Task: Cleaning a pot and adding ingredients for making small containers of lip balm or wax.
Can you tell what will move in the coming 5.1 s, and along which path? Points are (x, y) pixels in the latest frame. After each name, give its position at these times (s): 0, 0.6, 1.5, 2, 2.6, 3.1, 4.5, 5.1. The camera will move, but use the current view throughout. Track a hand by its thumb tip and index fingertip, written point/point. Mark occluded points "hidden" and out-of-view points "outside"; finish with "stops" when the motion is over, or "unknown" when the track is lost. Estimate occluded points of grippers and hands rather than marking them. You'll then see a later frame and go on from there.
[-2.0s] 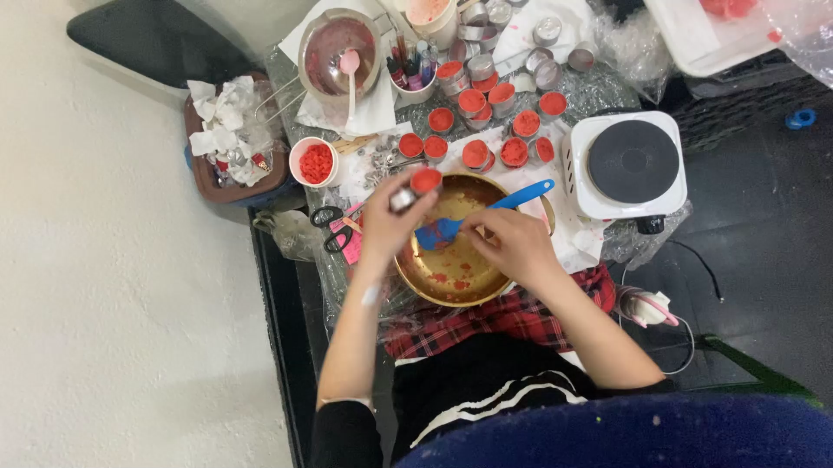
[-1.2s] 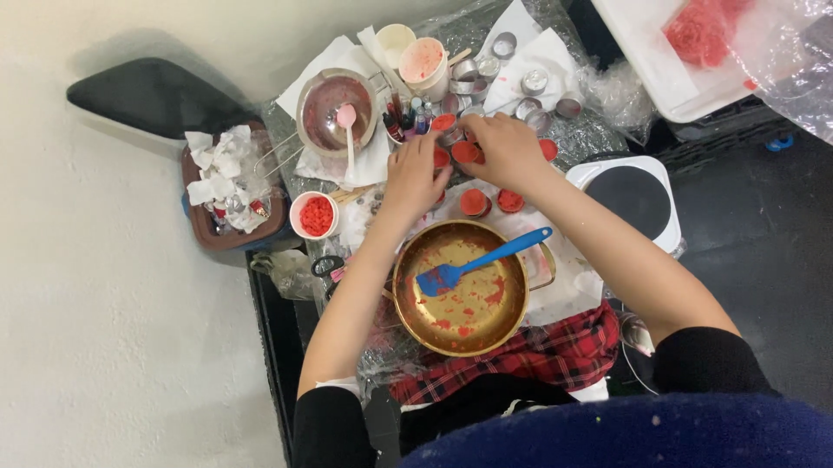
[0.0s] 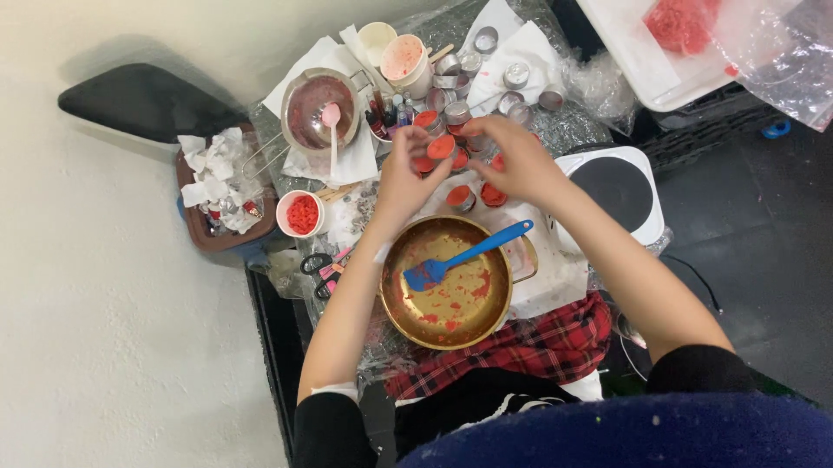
small metal tin of red wax: (441, 147) (445, 276) (450, 296) (445, 292) (445, 290) (447, 290) (442, 282) (461, 181)
left hand: (451, 162)/(424, 133) (461, 293)/(434, 261) (456, 305)/(436, 283) (448, 299)/(441, 292) (450, 301)/(454, 295) (449, 299)/(447, 292) (452, 293)/(434, 268) (463, 197)/(451, 155)
right hand: (475, 165)/(467, 133) (467, 284)/(468, 271) (467, 298)/(470, 290) (462, 294)/(462, 288) (462, 288)/(462, 283) (484, 275)/(467, 269) (460, 285)/(460, 276) (490, 187)/(496, 158)

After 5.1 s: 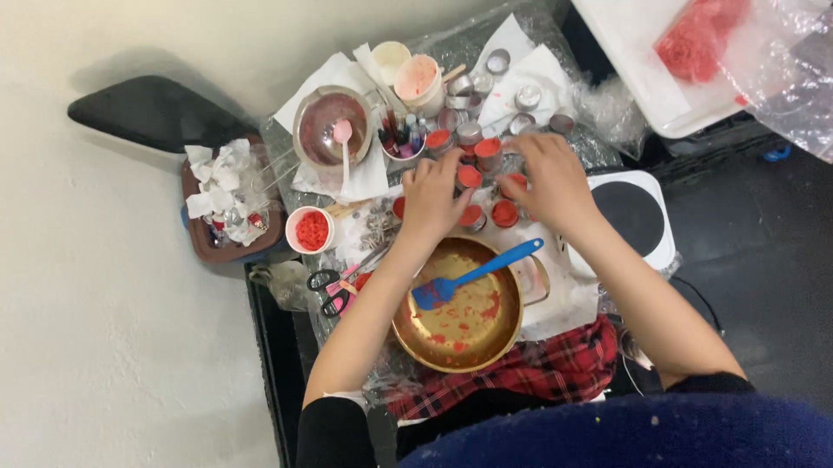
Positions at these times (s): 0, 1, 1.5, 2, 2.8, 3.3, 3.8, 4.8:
small metal tin of red wax: (487, 149) (453, 270) (443, 310) (433, 291) (408, 234) (456, 159) stops
small metal tin of red wax: hidden (483, 156) (483, 156) (483, 156) (483, 156) (482, 145) (455, 277) (441, 301)
left hand: (470, 194)/(459, 151) (460, 270)/(444, 238) (459, 306)/(429, 279) (414, 281)/(436, 265) (424, 235)/(387, 202) (459, 179)/(440, 138) (444, 277)/(444, 242) (456, 304)/(431, 285)
right hand: (497, 183)/(504, 155) (471, 270)/(459, 226) (469, 293)/(467, 281) (475, 289)/(468, 277) (487, 221)/(484, 205) (482, 161)/(486, 128) (456, 297)/(455, 237) (455, 302)/(454, 273)

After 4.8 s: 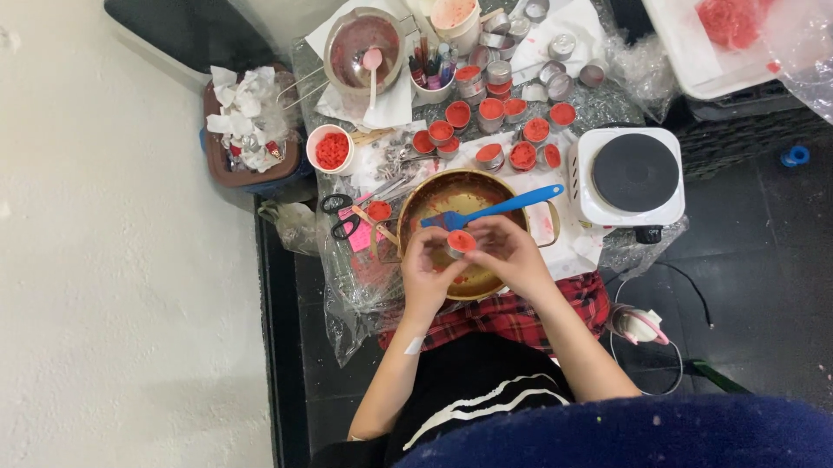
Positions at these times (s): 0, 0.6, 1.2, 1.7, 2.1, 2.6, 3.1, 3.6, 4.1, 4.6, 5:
small metal tin of red wax: (461, 242) (443, 226) (452, 97) (466, 116) stops
small metal tin of red wax: (514, 108) (514, 108) (503, 104) (498, 127) (481, 226) (466, 236) (457, 233) (461, 237) (465, 236) (468, 238) (462, 234)
left hand: (469, 257)/(447, 235) (436, 238)/(429, 214) (453, 122)/(439, 83) (460, 160)/(447, 128) (475, 239)/(477, 209) (471, 253)/(459, 221) (465, 248)/(449, 221) (462, 249)/(457, 229) (471, 253)/(464, 238) (473, 255)/(458, 228) (468, 250)/(451, 222)
right hand: (469, 255)/(470, 227) (480, 246)/(472, 219) (511, 125)/(507, 89) (492, 148)/(502, 116) (483, 244)/(475, 206) (487, 244)/(482, 229) (492, 230)/(483, 201) (476, 246)/(474, 231) (477, 241)/(480, 235) (493, 223)/(489, 218) (481, 234)/(476, 228)

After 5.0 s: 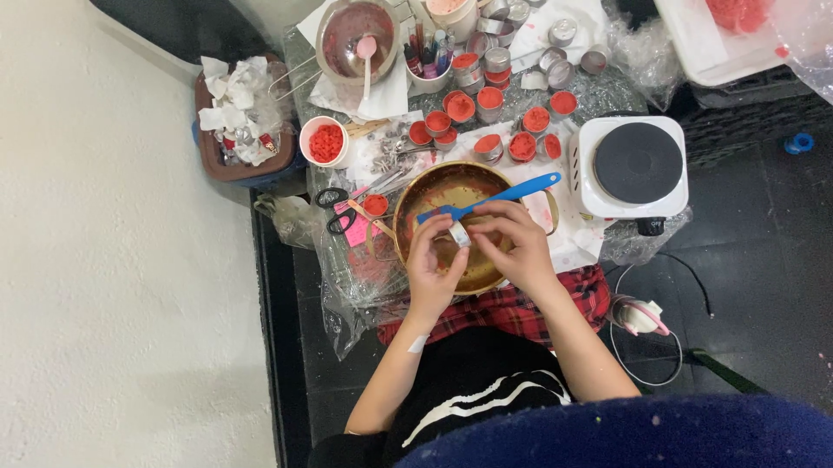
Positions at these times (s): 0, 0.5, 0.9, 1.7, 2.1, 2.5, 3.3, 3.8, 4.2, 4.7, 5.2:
small metal tin of red wax: (375, 204) (375, 204) (375, 204) (376, 229) (371, 225) (424, 147) (429, 152) stops
small metal tin of red wax: (459, 234) (462, 241) (465, 252) (523, 107) stops
small silver metal tin: (497, 60) (497, 60) (497, 60) (497, 60) (505, 75) (502, 119) (487, 262) (486, 270) stops
left hand: (466, 250)/(449, 222) (465, 251)/(451, 215) (464, 264)/(443, 202) (367, 250)/(380, 213) (375, 244)/(372, 209) (430, 165)/(420, 128) (467, 260)/(474, 247) (478, 270)/(475, 255) stops
right hand: (480, 234)/(475, 227) (479, 252)/(469, 211) (474, 269)/(455, 222) (517, 118)/(517, 79) (498, 109)/(501, 70) (494, 158)/(496, 123) (492, 262)/(486, 251) (491, 269)/(492, 256) stops

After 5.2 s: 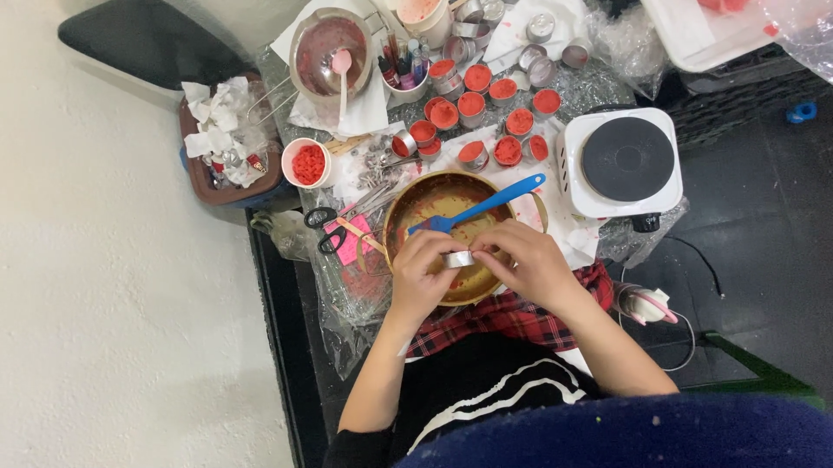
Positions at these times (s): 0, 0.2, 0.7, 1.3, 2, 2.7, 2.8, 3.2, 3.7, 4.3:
small silver metal tin: (458, 259) (460, 258) (462, 260) (448, 256) (346, 230) hidden hidden hidden (358, 218) (358, 218)
small metal tin of red wax: (478, 78) (478, 78) (478, 78) (478, 78) (478, 78) (478, 78) (475, 83) (494, 90) (469, 233) (470, 232)
left hand: (460, 260)/(458, 247) (464, 259)/(458, 247) (463, 259)/(460, 247) (445, 256)/(445, 244) (340, 227)/(336, 211) (386, 210)/(378, 192) (394, 206)/(386, 190) (406, 208)/(400, 193) (437, 229)/(463, 219) (449, 236)/(458, 219)
right hand: (479, 257)/(476, 245) (477, 256)/(479, 244) (479, 259)/(484, 246) (476, 252)/(474, 238) (477, 240)/(468, 220) (492, 101)/(481, 62) (487, 104)/(473, 69) (493, 126)/(486, 85) (475, 258)/(468, 215) (481, 247)/(484, 223)

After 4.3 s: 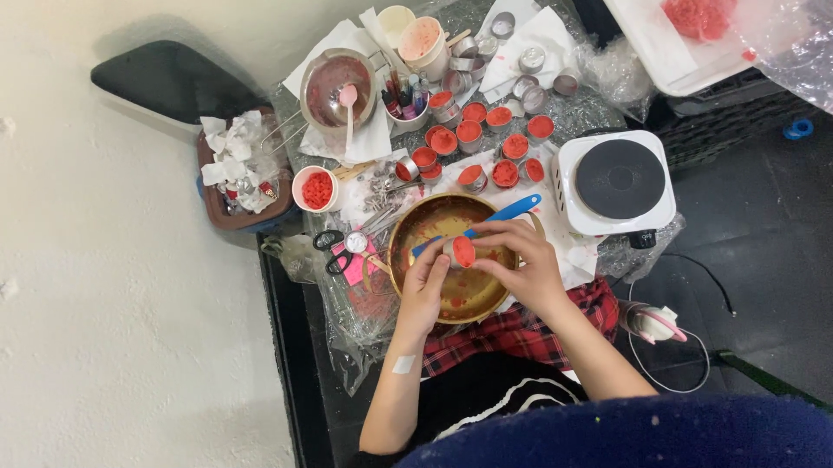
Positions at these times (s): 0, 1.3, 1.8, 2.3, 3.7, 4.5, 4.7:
small metal tin of red wax: (459, 252) (445, 244) (454, 246) (457, 251) (462, 252) (484, 117) hidden
left hand: (445, 256)/(454, 239) (443, 254)/(440, 235) (453, 263)/(445, 232) (459, 268)/(448, 238) (468, 274)/(454, 235) (443, 270)/(443, 263) (447, 271)/(447, 264)
right hand: (475, 266)/(476, 243) (469, 271)/(477, 263) (473, 262)/(471, 241) (475, 261)/(477, 251) (481, 264)/(473, 223) (491, 129)/(489, 100) (453, 129)/(458, 100)

